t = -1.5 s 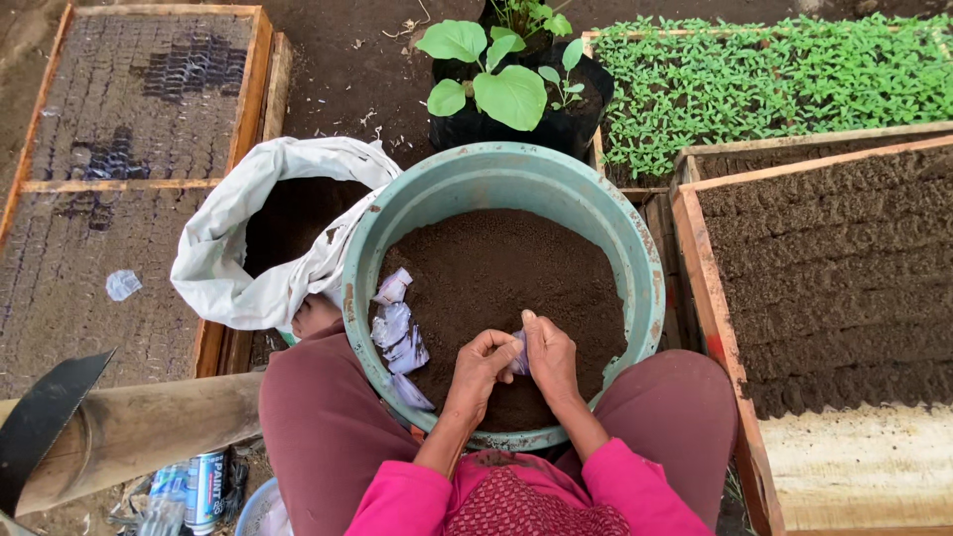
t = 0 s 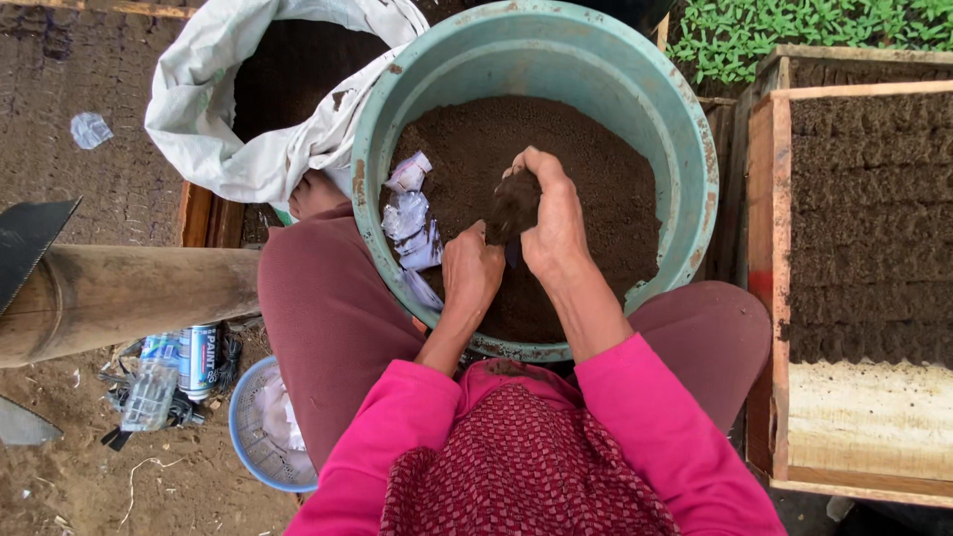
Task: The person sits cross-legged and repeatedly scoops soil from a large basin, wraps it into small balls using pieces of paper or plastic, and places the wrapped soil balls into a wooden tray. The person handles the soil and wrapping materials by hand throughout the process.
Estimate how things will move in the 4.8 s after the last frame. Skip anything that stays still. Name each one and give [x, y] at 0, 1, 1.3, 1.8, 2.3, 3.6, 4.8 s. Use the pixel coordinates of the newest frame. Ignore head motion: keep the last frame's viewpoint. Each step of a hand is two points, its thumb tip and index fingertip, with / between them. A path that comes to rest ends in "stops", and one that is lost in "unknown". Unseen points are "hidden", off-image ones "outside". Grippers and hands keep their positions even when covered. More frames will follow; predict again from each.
small translucent purple plastic bag: [509, 250] [509, 224] [501, 218] [496, 213] [501, 229] [543, 250] hidden
left hand: [482, 243]/[479, 224] [494, 221]/[494, 202] [482, 215]/[483, 194] [481, 210]/[484, 192] [492, 218]/[496, 203] [492, 236]/[493, 214] [444, 201]/[445, 211]
right hand: [528, 153]/[514, 166] [518, 214]/[510, 189] [546, 209]/[535, 181] [530, 223]/[524, 213] [516, 211]/[507, 203] [534, 243]/[540, 229] outside

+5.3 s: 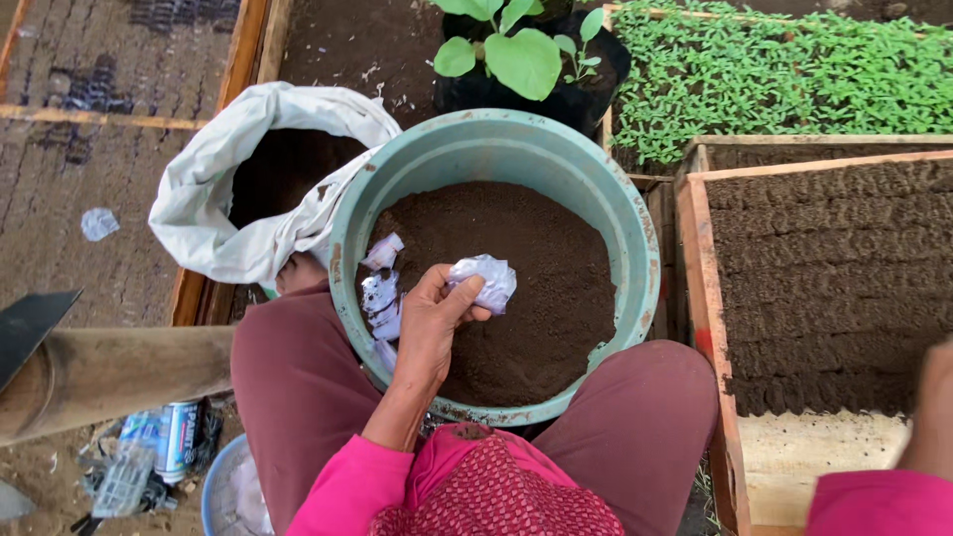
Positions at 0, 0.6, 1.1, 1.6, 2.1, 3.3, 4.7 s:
small translucent purple plastic bag: [484, 281] [464, 295] [421, 277] [449, 277] [448, 304] [450, 297] [464, 307]
left hand: [477, 280]/[473, 276] [455, 286]/[451, 285] [396, 269]/[397, 265] [443, 284]/[439, 278] [444, 287]/[446, 286] [449, 296]/[451, 292] [454, 316]/[455, 309]

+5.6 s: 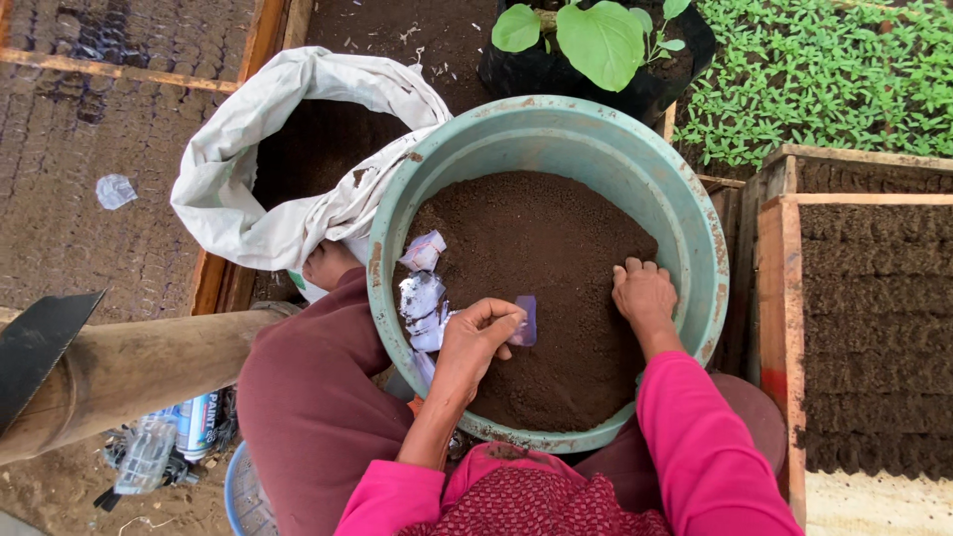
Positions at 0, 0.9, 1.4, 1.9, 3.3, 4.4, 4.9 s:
small translucent purple plastic bag: [523, 320] [528, 324] hidden hidden [520, 305] [628, 351] outside
left hand: [514, 316]/[521, 311] [520, 324]/[521, 319] [517, 327]/[515, 340] [511, 332]/[509, 312] [506, 303]/[507, 279] [477, 317]/[483, 286] [436, 315]/[431, 308]
right hand: [618, 265]/[632, 264] [599, 293]/[577, 302] [581, 247]/[556, 245] [547, 280]/[533, 289] [547, 330]/[543, 313] [629, 351]/[629, 327] outside

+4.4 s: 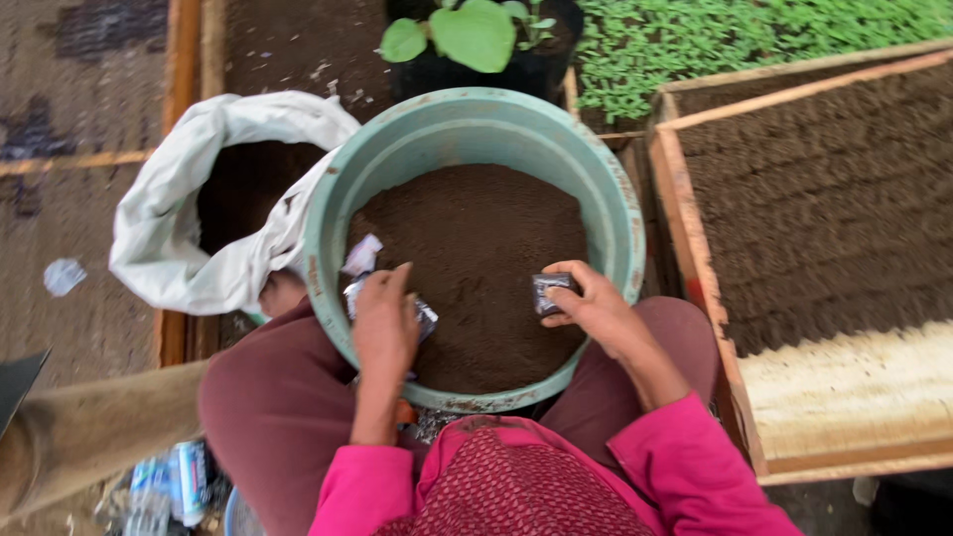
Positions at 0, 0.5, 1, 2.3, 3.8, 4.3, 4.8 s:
small translucent purple plastic bag: [551, 292] outside outside hidden hidden hidden hidden
small translucent purple plastic bag: hidden [392, 329] [441, 294] [471, 298] [474, 309] [463, 297] [443, 278]
left hand: [413, 300]/[411, 271] [378, 310]/[374, 307] [425, 295]/[418, 273] [460, 295]/[470, 292] [456, 305]/[445, 288] [444, 293]/[444, 277] [425, 280]/[421, 258]
right hand: [548, 290]/[548, 271] outside outside [489, 277]/[490, 284] [453, 249]/[443, 253] [472, 283]/[468, 276] [465, 310]/[462, 290]

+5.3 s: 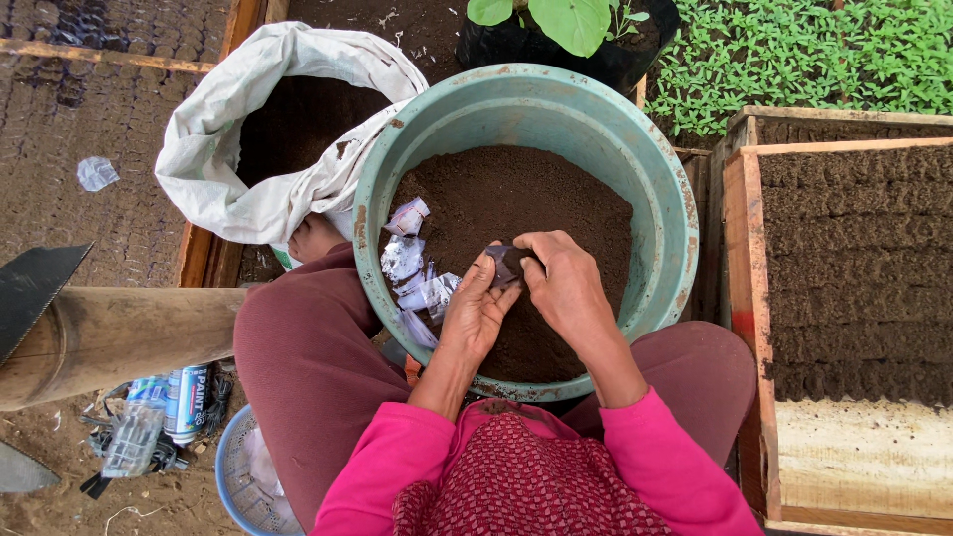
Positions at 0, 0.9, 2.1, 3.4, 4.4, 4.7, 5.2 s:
small translucent purple plastic bag: [505, 265] [702, 310] hidden hidden hidden hidden hidden
small translucent purple plastic bag: [439, 293] hidden [551, 274] [496, 272] [494, 279] [494, 275] [494, 269]
left hand: [490, 262]/[494, 246] [449, 292]/[452, 262] [539, 276]/[534, 272] [487, 266]/[489, 257] [484, 283]/[487, 293] [487, 284]/[479, 270] [490, 286]/[490, 265]
right hand: [525, 260]/[516, 244] [709, 310]/[707, 290] [810, 280]/[794, 268] [496, 352]/[516, 296] [523, 198]/[506, 205] [514, 220]/[503, 233] [514, 282]/[509, 267]

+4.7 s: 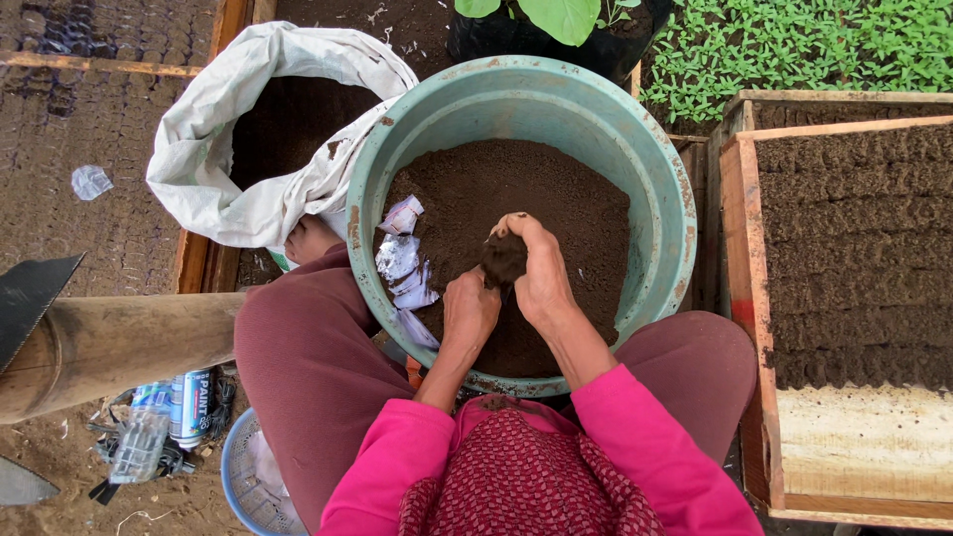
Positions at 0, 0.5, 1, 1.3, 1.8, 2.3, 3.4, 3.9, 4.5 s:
small translucent purple plastic bag: [495, 274] [495, 267] [494, 260] [490, 257] [493, 264] [502, 263] outside hidden hidden
small translucent purple plastic bag: hidden hidden hidden hidden hidden hidden hidden [436, 251] [540, 288]
left hand: [489, 283]/[480, 268] [491, 284]/[491, 264] [475, 258]/[477, 240] [474, 256]/[474, 237] [482, 261]/[486, 247] [496, 267]/[498, 252] [392, 260]/[387, 256] [425, 249]/[425, 249] [527, 274]/[533, 276]
right hand: [513, 219]/[502, 232] [515, 280]/[510, 265] [522, 257]/[509, 235] [511, 289]/[506, 272] [513, 263]/[500, 250] [511, 246]/[514, 231] outside outside [565, 281]/[551, 273]

